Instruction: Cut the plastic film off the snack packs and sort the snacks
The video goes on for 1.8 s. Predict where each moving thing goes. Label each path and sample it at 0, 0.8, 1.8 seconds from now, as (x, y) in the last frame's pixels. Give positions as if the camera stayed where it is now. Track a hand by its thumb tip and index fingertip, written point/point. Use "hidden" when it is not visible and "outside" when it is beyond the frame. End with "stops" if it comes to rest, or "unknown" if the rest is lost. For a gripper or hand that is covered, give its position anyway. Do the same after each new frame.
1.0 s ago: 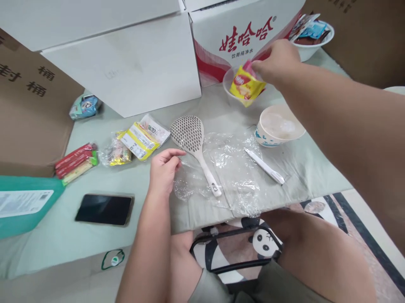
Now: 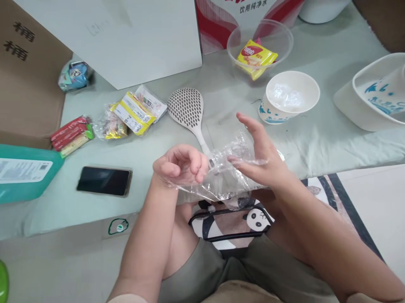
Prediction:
clear plastic film: (221, 171) (223, 154) (216, 159)
left hand: (183, 175)/(186, 176) (170, 129)/(173, 118) (172, 123)/(167, 125)
right hand: (227, 158)/(232, 122) (274, 113)/(258, 134) (276, 110)/(263, 136)

